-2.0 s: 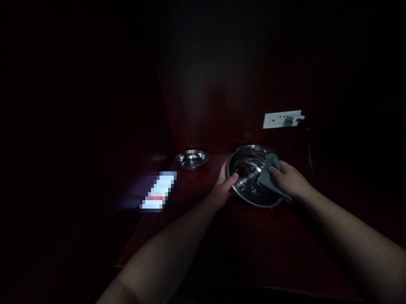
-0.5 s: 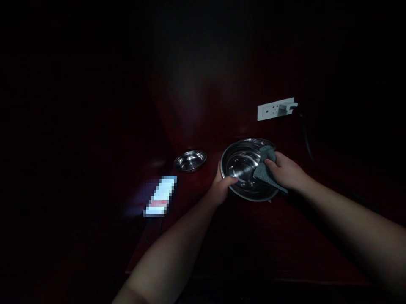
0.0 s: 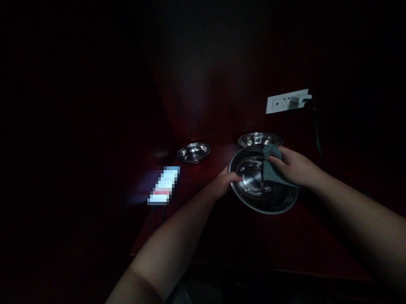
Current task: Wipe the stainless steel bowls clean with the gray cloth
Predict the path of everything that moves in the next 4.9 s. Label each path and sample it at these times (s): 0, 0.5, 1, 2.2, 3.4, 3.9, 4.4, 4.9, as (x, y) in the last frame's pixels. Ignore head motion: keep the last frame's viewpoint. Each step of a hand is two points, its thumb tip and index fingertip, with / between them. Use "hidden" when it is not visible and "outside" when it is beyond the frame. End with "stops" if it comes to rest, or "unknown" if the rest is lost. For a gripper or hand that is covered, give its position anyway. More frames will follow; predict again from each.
large stainless steel bowl: (263, 180) (259, 166) (258, 169) (259, 169) (256, 167) (256, 169) (258, 178) (256, 167)
left hand: (241, 179)/(246, 161) (242, 166)/(237, 151) (243, 175)/(239, 152) (243, 168)/(238, 152) (240, 161)/(236, 149) (236, 158)/(236, 151) (235, 160)/(242, 161) (240, 167)/(238, 156)

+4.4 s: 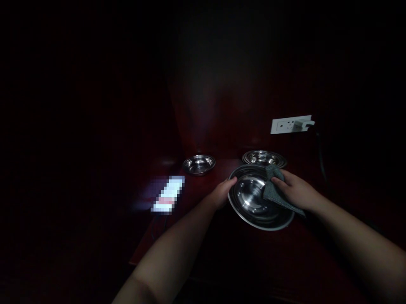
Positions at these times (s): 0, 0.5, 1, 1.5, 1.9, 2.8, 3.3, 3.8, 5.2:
large stainless steel bowl: (261, 197) (259, 186) (259, 190) (260, 194) (262, 199) (260, 191) (259, 184) (258, 184) (259, 188)
left hand: (238, 177)/(246, 178) (243, 185)/(242, 173) (240, 188)/(243, 178) (241, 189)/(244, 180) (243, 188)/(246, 181) (242, 184)/(243, 172) (246, 187)/(239, 166) (243, 189)/(241, 167) (243, 190)/(243, 170)

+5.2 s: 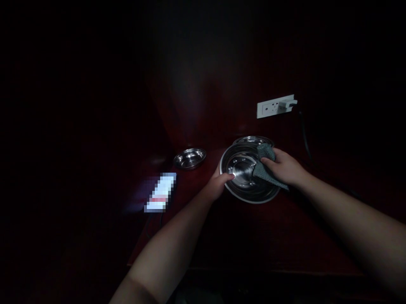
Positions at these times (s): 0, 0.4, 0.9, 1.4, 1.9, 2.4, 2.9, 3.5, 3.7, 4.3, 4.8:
large stainless steel bowl: (251, 172) (258, 188) (252, 170) (247, 165) (248, 166) (248, 168) (251, 169) (258, 182) (255, 173) (252, 171) (250, 173)
left hand: (235, 176)/(233, 156) (235, 187)/(242, 172) (227, 166)/(237, 165) (234, 175)/(230, 161) (236, 175)/(232, 161) (235, 173)/(229, 159) (236, 175)/(230, 153) (237, 174)/(241, 164) (236, 166)/(237, 157) (236, 175)/(235, 161) (232, 175)/(236, 165)

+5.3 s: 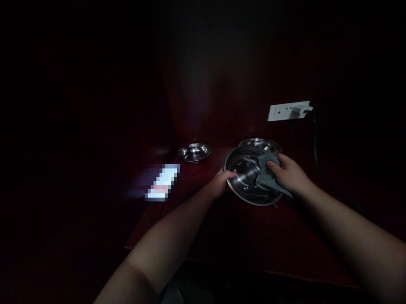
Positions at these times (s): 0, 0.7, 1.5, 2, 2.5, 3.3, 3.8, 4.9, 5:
left hand: (236, 174)/(239, 165) (239, 176)/(243, 167) (242, 171)/(237, 154) (240, 171)/(238, 156) (237, 167)/(233, 152) (240, 168)/(237, 154) (236, 166)/(235, 154) stops

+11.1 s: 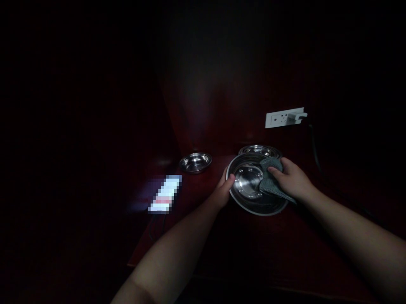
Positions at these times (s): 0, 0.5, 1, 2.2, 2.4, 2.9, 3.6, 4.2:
left hand: (232, 173)/(236, 165) (241, 175)/(236, 161) (238, 174)/(237, 163) (236, 173)/(238, 166) (236, 173)/(239, 167) (236, 173)/(239, 167) (238, 174)/(242, 167) (242, 180)/(238, 162)

